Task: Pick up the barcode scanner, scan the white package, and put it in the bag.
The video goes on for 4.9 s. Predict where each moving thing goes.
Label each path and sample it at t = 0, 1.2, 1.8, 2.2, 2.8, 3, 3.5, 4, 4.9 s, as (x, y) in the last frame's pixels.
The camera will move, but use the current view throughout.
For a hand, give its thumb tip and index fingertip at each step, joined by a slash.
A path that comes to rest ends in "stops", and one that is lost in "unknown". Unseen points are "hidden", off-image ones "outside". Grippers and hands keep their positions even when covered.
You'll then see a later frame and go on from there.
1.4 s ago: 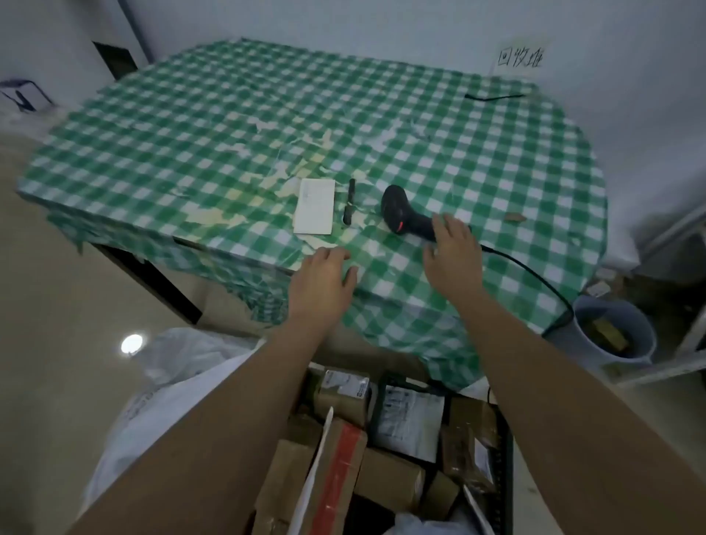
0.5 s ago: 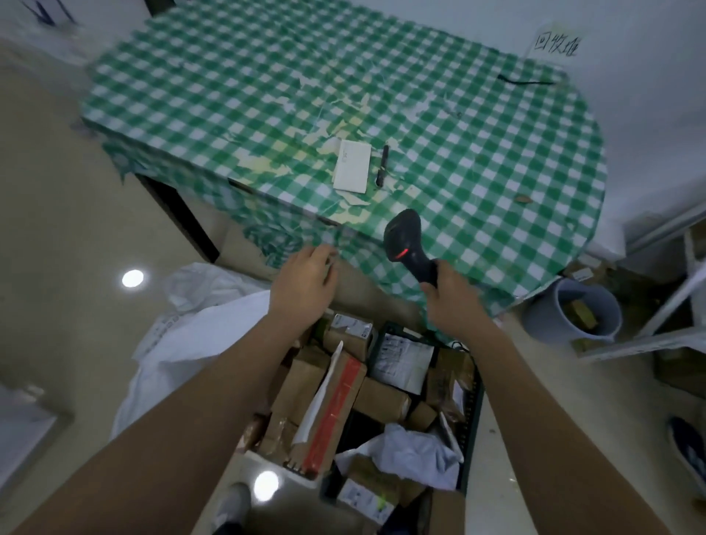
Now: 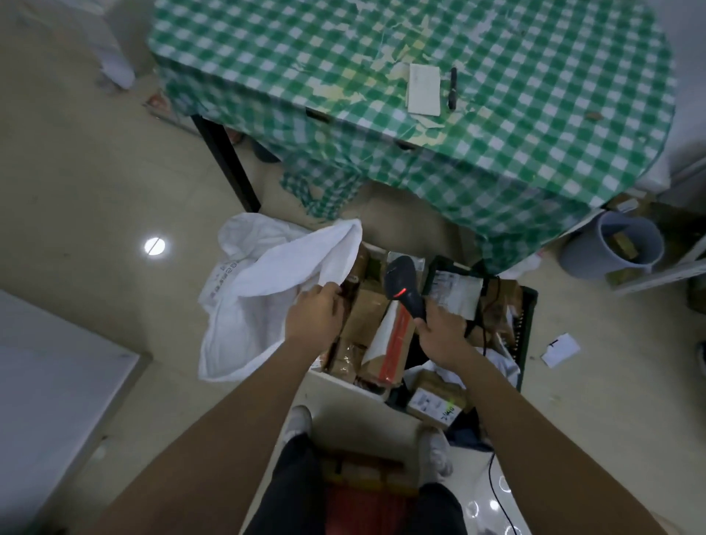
black barcode scanner: (405, 290) (416, 331) (418, 366) (403, 303) (381, 352) (379, 355) (369, 362) (352, 291) (329, 269)
white padded mailer: (383, 331) (396, 327) (386, 351) (360, 301) (345, 316) (346, 318) (336, 319) (266, 296) hidden
large white woven sack: (265, 292) (265, 292) (265, 292) (265, 292) (265, 292) (265, 292) (265, 292) (265, 292) (284, 289)
left hand: (336, 298)/(335, 293) (389, 370)/(389, 365) (341, 355)/(334, 336) (330, 313)/(331, 310) (323, 327)/(324, 328) (321, 328)/(322, 322) (310, 330)/(310, 322) (237, 313)/(238, 311) (279, 321)/(279, 313)
right hand: (416, 316)/(419, 297) (391, 341)/(406, 346) (393, 374)/(405, 369) (387, 317)/(396, 318) (387, 364)/(383, 349) (386, 367)/(381, 357) (376, 368)/(373, 372) (346, 305)/(350, 304) (325, 282)/(330, 284)

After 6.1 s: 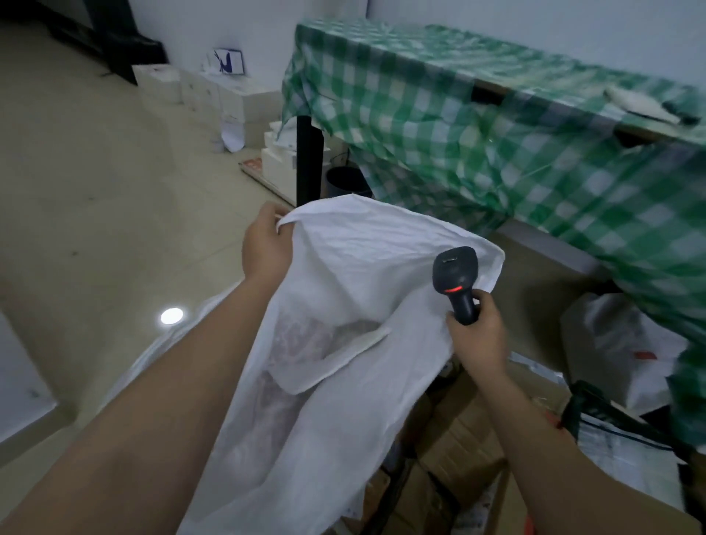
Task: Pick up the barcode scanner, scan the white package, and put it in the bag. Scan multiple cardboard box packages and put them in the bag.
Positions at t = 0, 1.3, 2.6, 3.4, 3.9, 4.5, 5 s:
black barcode scanner: (458, 285) (584, 403) (624, 443) outside outside outside (670, 453)
large white woven sack: (325, 364) (280, 388) stops
small cardboard box marked 5-3: hidden (514, 442) (493, 406) (651, 488) (636, 505) (619, 480) (543, 389)
left hand: (285, 220)/(287, 220) (526, 438)/(509, 385) (453, 359)/(408, 331) (560, 418)/(510, 399) (592, 474)/(523, 453) (558, 448)/(509, 389) (528, 400)/(460, 337)
right hand: (452, 317)/(460, 297) (569, 434)/(577, 430) (601, 477)/(617, 481) outside outside (698, 412)/outside (632, 481)/(660, 502)

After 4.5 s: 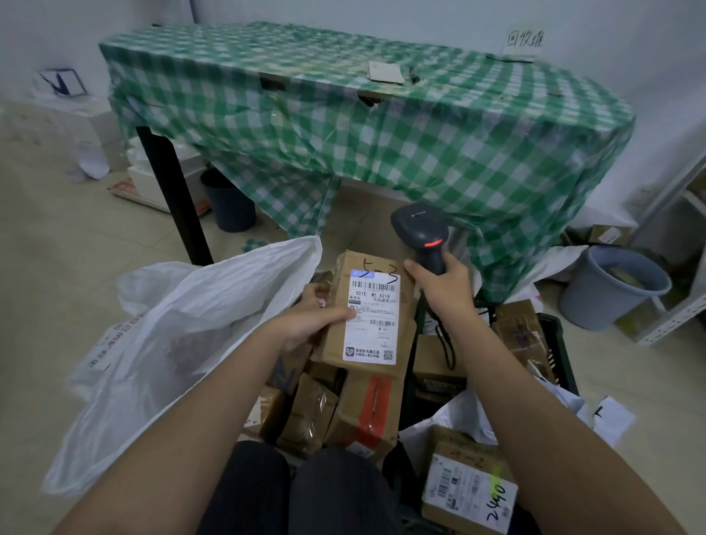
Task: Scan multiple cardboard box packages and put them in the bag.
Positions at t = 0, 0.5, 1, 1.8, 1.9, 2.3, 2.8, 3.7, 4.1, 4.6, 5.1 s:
black barcode scanner: (425, 237) (383, 284) (368, 293) (296, 254) (302, 254) (296, 258) (306, 270) (305, 270) (297, 233) (319, 217) (336, 265)
large white woven sack: (176, 353) (176, 353) (176, 353) (151, 373) (155, 363) (172, 350) (194, 371) (201, 364) (186, 326) (146, 298) (178, 340)
small cardboard box marked 5-3: (368, 312) (325, 276) (312, 277) (211, 315) (224, 310) (244, 314) (220, 343) stops
left hand: (352, 313)/(329, 292) (323, 289)/(285, 267) (309, 290)/(269, 265) (206, 329)/(175, 296) (215, 327)/(185, 291) (220, 316)/(223, 301) (185, 336)/(167, 331) (194, 347)/(188, 349) (134, 242)/(136, 251) (68, 185)/(73, 200) (186, 297)/(193, 255)
right hand: (406, 260)/(414, 258) (370, 308)/(383, 313) (356, 318)/(376, 327) (290, 267)/(298, 273) (293, 267)/(301, 273) (294, 283)/(297, 277) (308, 295)/(309, 284) (303, 289)/(318, 267) (298, 257)/(311, 234) (318, 249)/(339, 213) (336, 282)/(356, 252)

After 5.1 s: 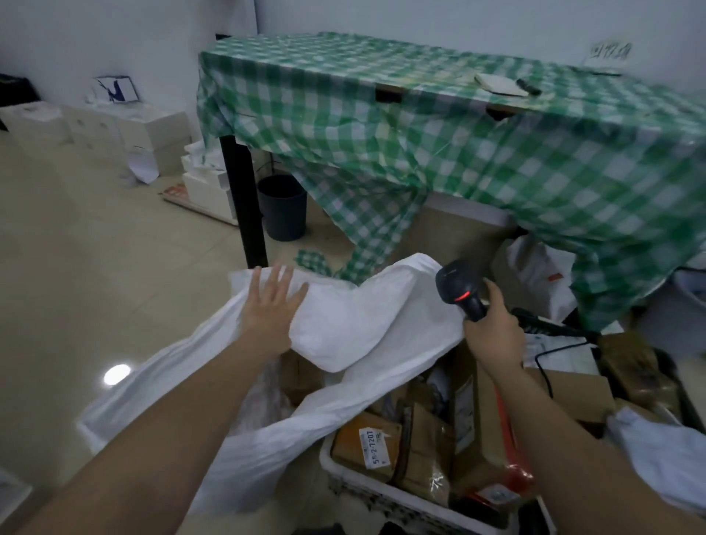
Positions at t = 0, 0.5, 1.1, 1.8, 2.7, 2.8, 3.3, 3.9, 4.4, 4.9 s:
black barcode scanner: (463, 292) (473, 284) (493, 292) (621, 406) (585, 394) (590, 383) (596, 373) (544, 374) (580, 376) (590, 370)
large white woven sack: (298, 370) (313, 358) (284, 348) (306, 374) stops
long cardboard box with red tape: (488, 430) (488, 430) (488, 430) (502, 417) (476, 396) (479, 384) (517, 393) (500, 411) (513, 399) (516, 388)
left hand: (292, 319)/(301, 274) (237, 243)/(235, 250) (332, 292)/(324, 266) (547, 439)/(532, 403) (508, 410)/(460, 370) (489, 395)/(461, 366) (540, 426)/(516, 360) (520, 420)/(482, 398) (498, 369)/(498, 356) (504, 390)/(504, 378)
right hand: (467, 312)/(487, 280) (475, 312)/(495, 280) (491, 316)/(506, 289) (613, 436)/(619, 428) (576, 423)/(585, 417) (571, 405)/(584, 411) (569, 382)/(587, 397) (528, 385)/(542, 392) (551, 391)/(565, 390) (562, 386)/(575, 389)

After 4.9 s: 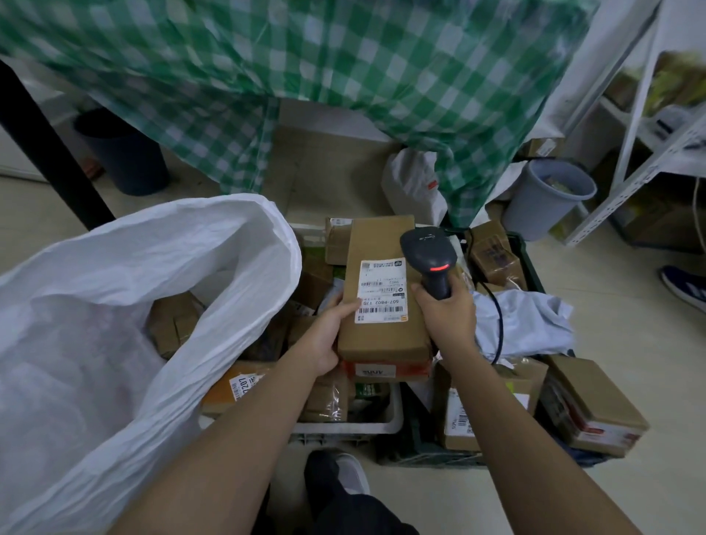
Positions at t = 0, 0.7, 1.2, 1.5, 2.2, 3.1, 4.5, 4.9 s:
black barcode scanner: (431, 261) (463, 247) (436, 321) (433, 345) (433, 345) (408, 340) (341, 239) (361, 235)
long cardboard box with red tape: (384, 296) (374, 275) (375, 261) (385, 264) (394, 144) (343, 269) (256, 271) (262, 258)
left hand: (365, 301)/(366, 289) (366, 301)/(322, 248) (369, 292)/(334, 225) (371, 295)/(355, 218) (305, 163)/(221, 116) (334, 290)/(318, 261) (263, 292)/(242, 272) (269, 284)/(245, 259)
right hand: (415, 283)/(425, 283) (451, 268)/(464, 266) (447, 341)/(454, 294) (433, 306)/(459, 236) (393, 180)/(428, 142) (418, 360)/(418, 326) (345, 274)/(351, 275) (350, 269)/(369, 276)

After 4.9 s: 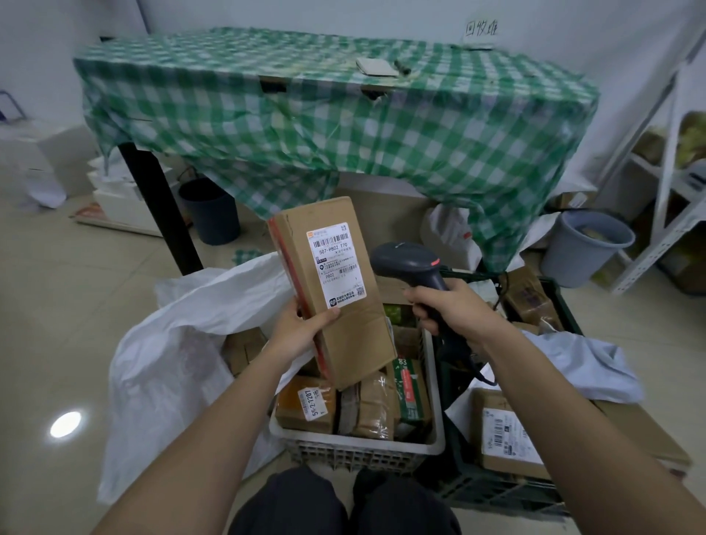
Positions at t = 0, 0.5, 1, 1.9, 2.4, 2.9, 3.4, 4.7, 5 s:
black barcode scanner: (414, 268) (396, 260) (336, 269) (342, 253) (319, 198) (403, 268) (409, 329) (445, 277) (453, 303)
large white woven sack: (188, 364) (188, 364) (241, 379) (254, 363) (240, 318) (211, 345) (237, 342) stops
long cardboard box with red tape: (333, 290) (282, 277) (207, 328) (248, 359) stops
small box with orange tape: (307, 404) (307, 404) (307, 404) (307, 404) (307, 404) (307, 404) (329, 406) (387, 296) (392, 304)
left hand: (339, 308)/(319, 291) (274, 288)/(245, 263) (208, 346)/(170, 297) (214, 320)/(191, 317) (145, 200)/(145, 201) (314, 271)/(318, 256) (345, 423)/(349, 378) (386, 327)/(358, 282) (362, 342)/(379, 304)
right hand: (402, 296)/(417, 301) (385, 283)/(392, 289) (332, 296)/(340, 289) (335, 281)/(349, 258) (317, 228)/(334, 205) (404, 293)/(416, 276) (411, 350)/(417, 324) (423, 286)/(432, 288) (434, 295)/(443, 301)

